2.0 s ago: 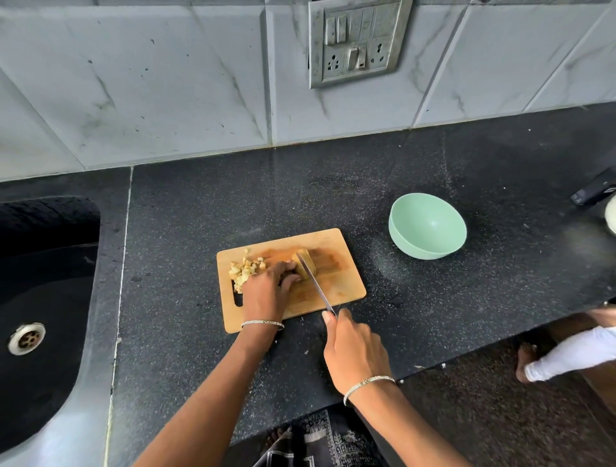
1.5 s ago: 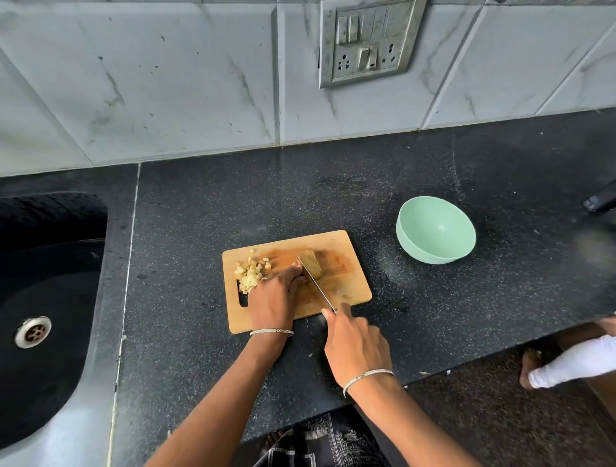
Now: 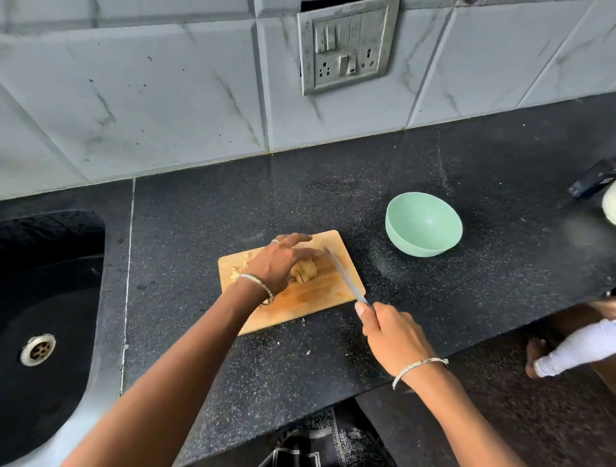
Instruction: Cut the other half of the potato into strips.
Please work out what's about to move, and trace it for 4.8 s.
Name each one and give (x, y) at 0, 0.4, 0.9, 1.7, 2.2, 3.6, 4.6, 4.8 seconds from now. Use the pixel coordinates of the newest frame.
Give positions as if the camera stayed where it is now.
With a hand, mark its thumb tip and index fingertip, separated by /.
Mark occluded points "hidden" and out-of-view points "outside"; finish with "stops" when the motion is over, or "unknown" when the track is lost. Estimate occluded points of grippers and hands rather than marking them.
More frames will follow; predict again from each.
kitchen knife: (351, 284) (344, 285) (323, 286) (310, 274) (315, 283) (314, 286) (314, 293) (319, 302)
left hand: (291, 274)/(321, 252) (305, 274)/(310, 258) (299, 277)/(298, 254) (301, 273)/(299, 257) (298, 271)/(312, 260) (294, 278)/(291, 263) (293, 275)/(298, 253) (293, 275)/(293, 252)
right hand: (360, 302)/(369, 328) (350, 302)/(358, 319) (331, 299)/(336, 313) (315, 282)/(320, 298) (315, 289)/(325, 302) (316, 297)/(327, 309) (314, 301)/(324, 312) (324, 314)/(334, 326)

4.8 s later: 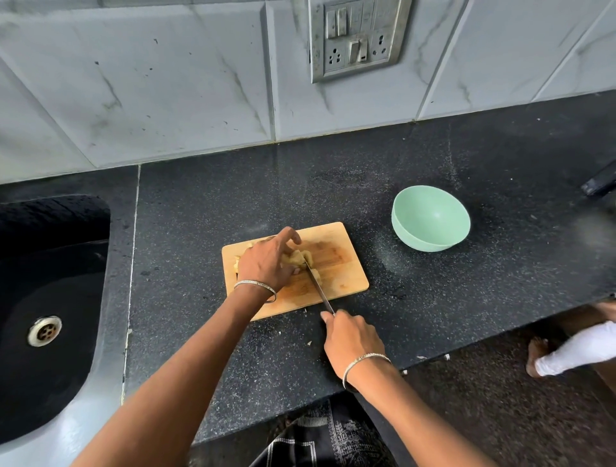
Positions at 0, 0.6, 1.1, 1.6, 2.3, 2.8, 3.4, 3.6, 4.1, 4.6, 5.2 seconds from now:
kitchen knife: (321, 293) (316, 280) (319, 284) (358, 283) (336, 277) (325, 286) (314, 280) (314, 280) (309, 277) (310, 285) (321, 303)
left hand: (296, 265)/(297, 242) (295, 272)/(308, 249) (299, 262)/(316, 265) (308, 266)/(313, 242) (313, 265)/(309, 243) (311, 266)/(303, 245) (298, 269)/(290, 252) (297, 268)/(291, 256) (294, 269)/(290, 255) (295, 269)/(301, 252) (295, 267)/(307, 268)
right hand: (326, 305)/(336, 317) (316, 287)/(325, 300) (318, 293)/(329, 305) (372, 301)/(385, 326) (340, 289)/(347, 310) (326, 300)/(335, 326) (323, 294)/(326, 316) (320, 296)/(326, 313) (309, 287)/(317, 300) (310, 291)/(320, 301) (324, 315)/(335, 328)

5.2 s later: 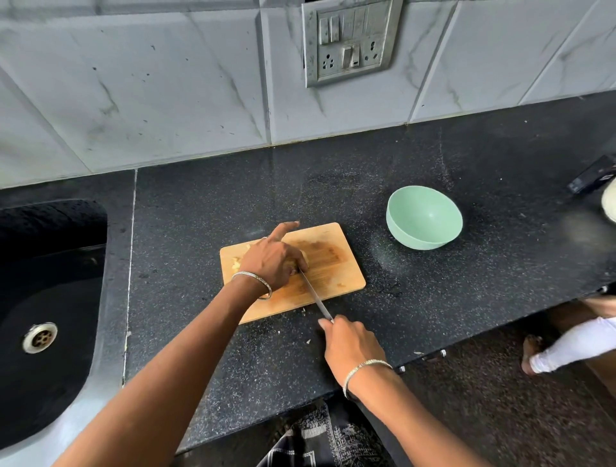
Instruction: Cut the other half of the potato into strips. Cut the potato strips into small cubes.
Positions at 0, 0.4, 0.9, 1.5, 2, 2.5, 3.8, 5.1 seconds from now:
kitchen knife: (320, 302) (324, 279) (308, 280) (299, 274) (303, 286) (304, 286) (351, 280) (304, 287)
left hand: (293, 267)/(305, 268) (289, 273)/(286, 249) (288, 275)/(285, 261) (287, 273)/(285, 262) (288, 274)/(284, 262) (288, 275)/(284, 257) (298, 269)/(295, 245) (284, 276)/(282, 264)
right hand: (322, 314)/(333, 327) (333, 292)/(342, 315) (315, 291)/(323, 307) (300, 282)/(307, 293) (302, 295)/(312, 306) (304, 295)/(315, 305) (366, 293)/(376, 320) (310, 298)/(318, 317)

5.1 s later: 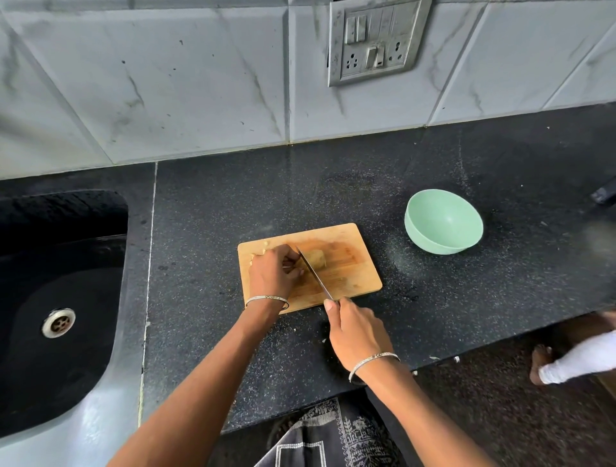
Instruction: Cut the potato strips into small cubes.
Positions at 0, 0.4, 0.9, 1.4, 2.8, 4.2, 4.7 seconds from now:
kitchen knife: (322, 286) (316, 279) (317, 286) (314, 280) (336, 286) (313, 285) (310, 280)
left hand: (302, 274)/(299, 262) (300, 272)/(298, 263) (299, 270)/(299, 263) (297, 275)/(298, 260) (306, 281)/(303, 248) (293, 268)/(295, 262) (291, 269)/(297, 268)
right hand: (329, 298)/(336, 316) (317, 287)/(323, 300) (320, 297)/(328, 309) (315, 290)/(324, 303) (344, 303)/(348, 325) (316, 296)/(323, 304) (312, 291)/(319, 303)

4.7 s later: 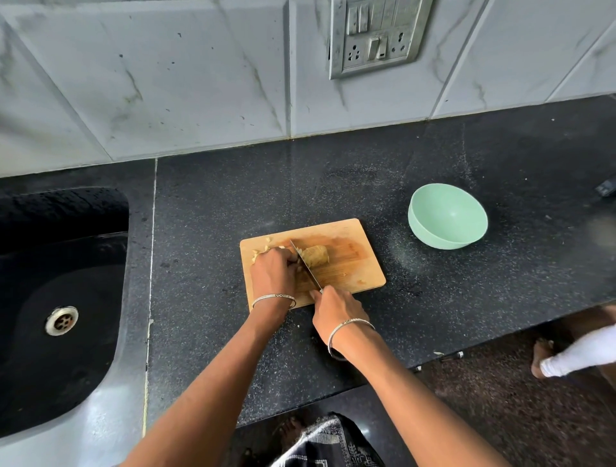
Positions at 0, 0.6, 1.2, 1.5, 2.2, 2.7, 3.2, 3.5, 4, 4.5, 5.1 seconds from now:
kitchen knife: (313, 276) (320, 284) (328, 275) (318, 280) (315, 280) (326, 294) (320, 289) (332, 283) (351, 272) (336, 274) (329, 277)
potato half: (315, 256) (317, 255) (331, 250) stops
potato strips: hidden hidden (301, 262) (301, 264) (300, 264) (298, 266) (297, 269) (297, 269) (311, 251) (310, 257) (310, 257)
left hand: (294, 266)/(299, 265) (301, 265)/(302, 264) (300, 267)/(299, 254) (296, 267)/(302, 263) (297, 265)/(301, 261) (293, 259)/(296, 253) (286, 260)/(286, 258) (289, 254)/(287, 256) (327, 259)/(322, 247) (308, 266)/(310, 253) (308, 261)/(308, 249)
right hand: (315, 287)/(323, 299) (324, 296)/(332, 307) (334, 290)/(340, 303) (326, 295)/(330, 310) (316, 292)/(326, 304) (335, 309)/(343, 321) (328, 303)/(338, 316) (339, 298)/(347, 315) (354, 287)/(358, 308) (341, 290)/(346, 312) (332, 289)/(338, 308)

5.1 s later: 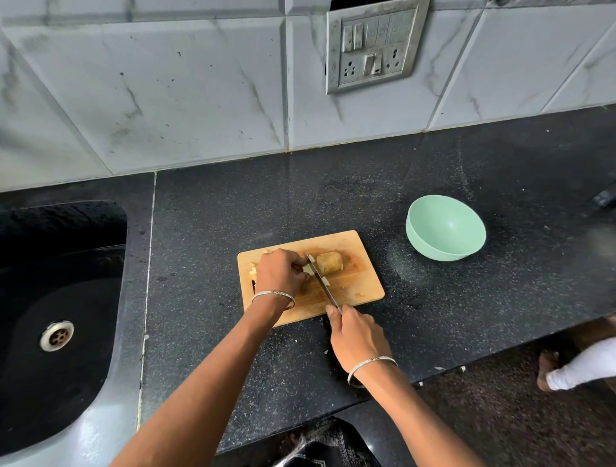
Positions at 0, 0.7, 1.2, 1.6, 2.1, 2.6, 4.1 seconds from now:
potato strips: (308, 270) (307, 269) (306, 269) (302, 267) (297, 277) stops
left hand: (306, 274)/(306, 262) (307, 278)/(304, 265) (306, 280)/(305, 268) (300, 273)/(301, 267) (285, 265)/(292, 266) (301, 253)/(315, 249) (295, 258)/(293, 263)
right hand: (330, 303)/(336, 322) (338, 309)/(345, 329) (327, 304)/(332, 320) (329, 315)/(338, 330) (334, 311)/(344, 325) (342, 307)/(349, 326) (329, 309)/(336, 323)

